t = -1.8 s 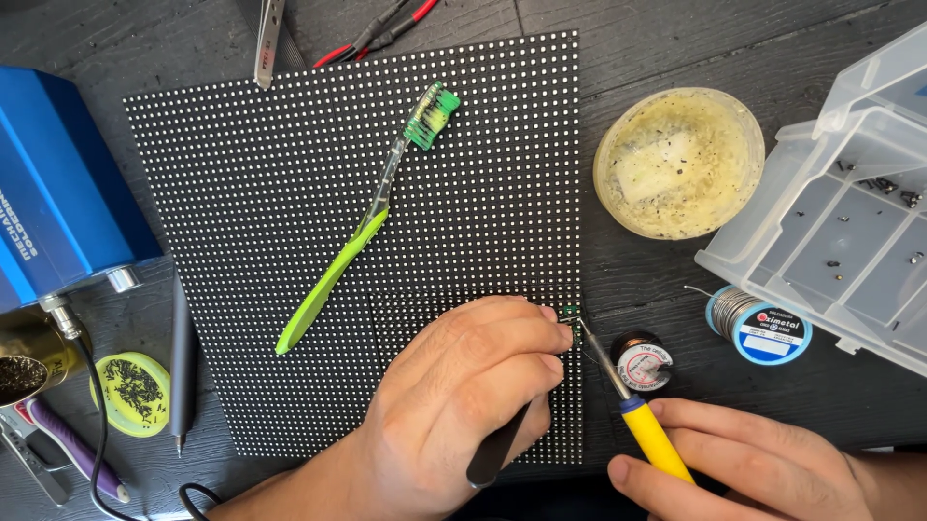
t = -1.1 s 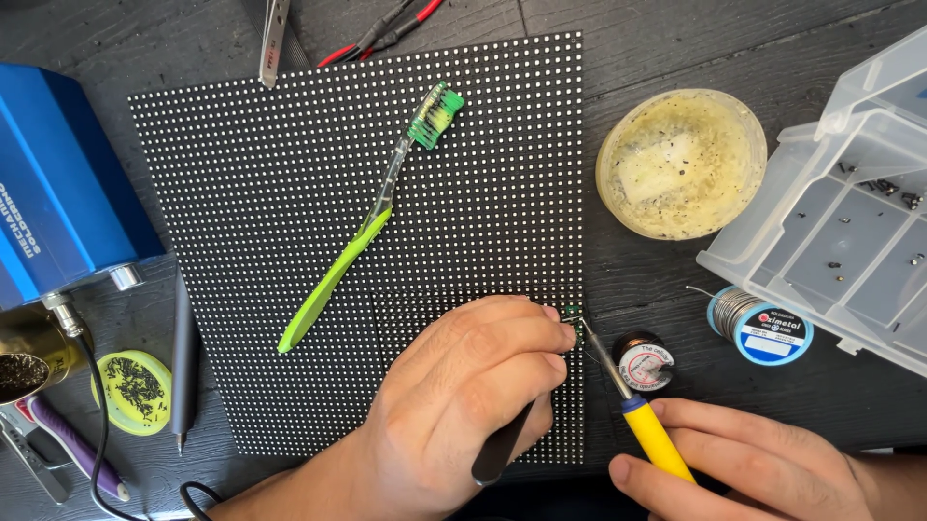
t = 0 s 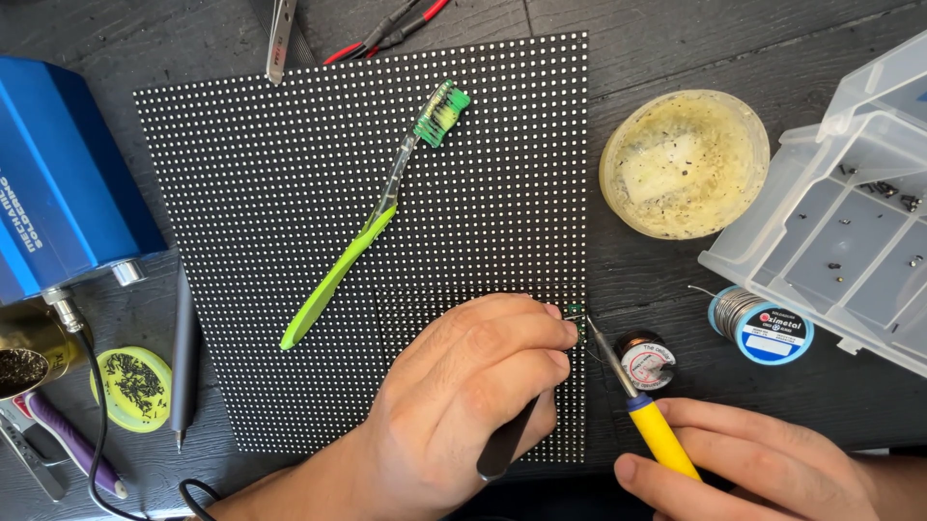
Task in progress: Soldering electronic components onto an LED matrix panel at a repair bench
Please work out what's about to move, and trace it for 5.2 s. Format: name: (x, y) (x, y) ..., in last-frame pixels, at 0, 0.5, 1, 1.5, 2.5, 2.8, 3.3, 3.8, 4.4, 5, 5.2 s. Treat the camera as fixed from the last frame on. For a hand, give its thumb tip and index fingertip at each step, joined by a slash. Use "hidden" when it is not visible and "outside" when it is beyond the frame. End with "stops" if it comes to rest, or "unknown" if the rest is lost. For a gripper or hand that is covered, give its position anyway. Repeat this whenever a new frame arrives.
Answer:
yellow-handled soldering iron: (652, 426) (650, 425) (650, 425) (655, 426) (649, 427) (650, 425) (650, 425) (651, 425) (653, 426) (689, 436) (707, 453)
black tweezers: (510, 433) (512, 434) (511, 434) (513, 432) (512, 436) (512, 437) (514, 436) (514, 437) (517, 437) (483, 425) (459, 435)
left hand: (551, 376)/(562, 366) (551, 378)/(564, 363) (552, 376)/(565, 367) (551, 377)/(564, 364) (555, 380)/(567, 368) (554, 381)/(567, 366) (557, 378)/(570, 363) (557, 379)/(570, 364) (554, 379)/(573, 365) (550, 373)/(554, 372) (535, 415)/(521, 406)
right hand: (662, 492)/(636, 466) (662, 483)/(636, 465) (660, 481)/(635, 465) (675, 490)/(638, 467) (662, 489)/(638, 466) (655, 484)/(637, 461) (656, 485)/(636, 460) (655, 478)/(635, 460) (660, 485)/(636, 462) (681, 513)/(658, 473) outside/(693, 519)

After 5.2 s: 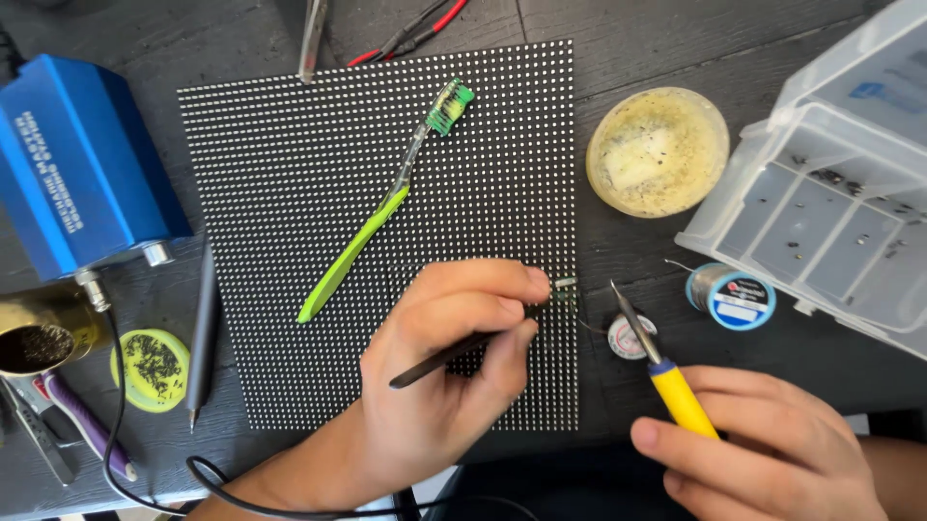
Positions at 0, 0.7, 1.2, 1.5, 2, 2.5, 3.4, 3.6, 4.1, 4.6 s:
yellow-handled soldering iron: (678, 395) (705, 487) (644, 481) (644, 488) (636, 495) (590, 514) outside outside outside outside
black tweezers: (463, 344) (281, 498) (312, 432) (318, 442) (343, 455) (264, 466) outside outside outside (279, 483)
black LED matrix panel: (397, 242) (397, 242) (397, 242) (397, 242) (397, 242) (396, 241) (397, 231) (394, 225) (397, 211) (404, 230)
green toothbrush: (390, 204) (390, 204) (390, 204) (390, 204) (390, 204) (390, 204) (333, 243) (324, 242) (330, 217) (390, 164)
left hand: (525, 331)/(514, 316) outside/(326, 498) (415, 460)/(346, 436) (416, 472)/(352, 447) (420, 478)/(373, 456) (383, 476)/(298, 453) (364, 509)/outside (359, 506)/outside (356, 516)/(245, 504) (388, 482)/(311, 472)
right hand: (665, 471)/(666, 451) outside outside outside outside outside outside outside outside outside

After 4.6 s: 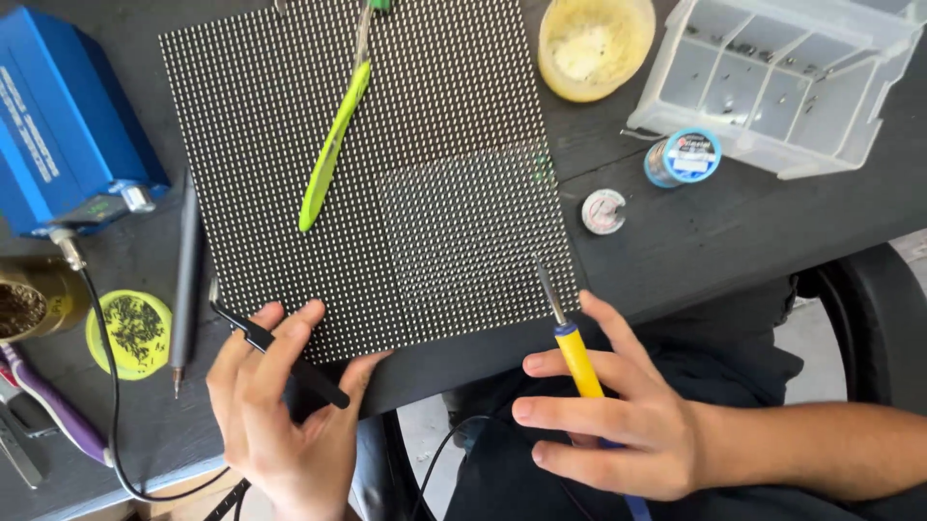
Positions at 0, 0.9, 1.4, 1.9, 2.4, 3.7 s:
yellow-handled soldering iron: (579, 366) (645, 209) (623, 210) (608, 223) (606, 224) (604, 232)
black tweezers: (265, 342) (464, 133) (513, 142) (514, 153) (522, 157) (523, 155)
black LED matrix panel: (372, 171) (361, 189) stops
left hand: (374, 349)/(296, 330) (516, 140)/(525, 106) (524, 126)/(537, 98) (532, 124)/(538, 109) (530, 123)/(540, 118) (528, 117)/(543, 120)
right hand: (556, 442)/(540, 455) (692, 300)/(673, 288) (637, 258)/(616, 260) (633, 263)/(602, 263) (631, 267)/(598, 264) (628, 270)/(594, 273)

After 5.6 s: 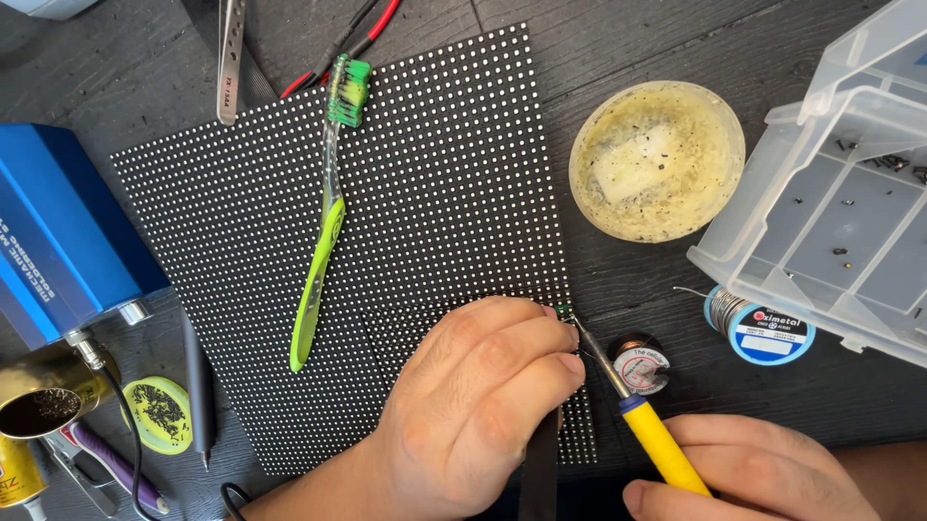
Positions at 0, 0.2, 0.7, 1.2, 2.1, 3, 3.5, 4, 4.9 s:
right hand: (668, 509)/(629, 491) (672, 508)/(631, 490) (676, 511)/(630, 488) (670, 512)/(629, 493) (656, 510)/(619, 493) (649, 508)/(614, 493) (648, 504)/(614, 496) (655, 508)/(615, 494) outside/(625, 497)

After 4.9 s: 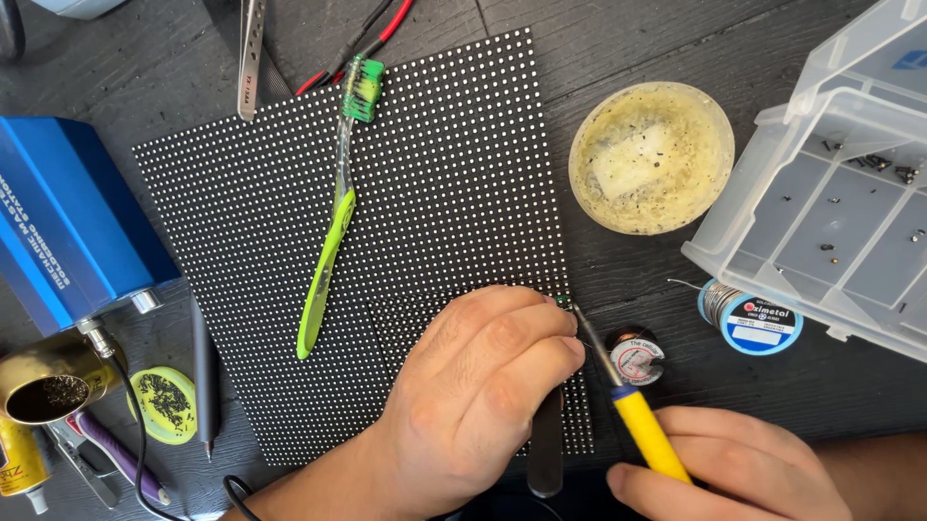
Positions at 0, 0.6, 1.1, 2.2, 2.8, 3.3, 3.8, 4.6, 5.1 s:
yellow-handled soldering iron: (642, 423) (695, 447) (705, 446) (710, 436) (714, 441) (715, 495) outside outside (512, 448)
black tweezers: (547, 430) (545, 430) (531, 408) (547, 421) (544, 415) outside outside outside (647, 436)
left hand: (547, 367)/(577, 344) (537, 367)/(570, 356) (549, 372)/(564, 353) (539, 356)/(579, 340) (550, 361)/(582, 353) (556, 505)/(562, 486) outside outside (528, 462)/(525, 467)
right hand: (660, 504)/(620, 477) outside/(661, 510) outside/(676, 505) outside/(675, 495) outside/(684, 501) outside outside (688, 492)/(605, 416) (579, 417)/(537, 359)

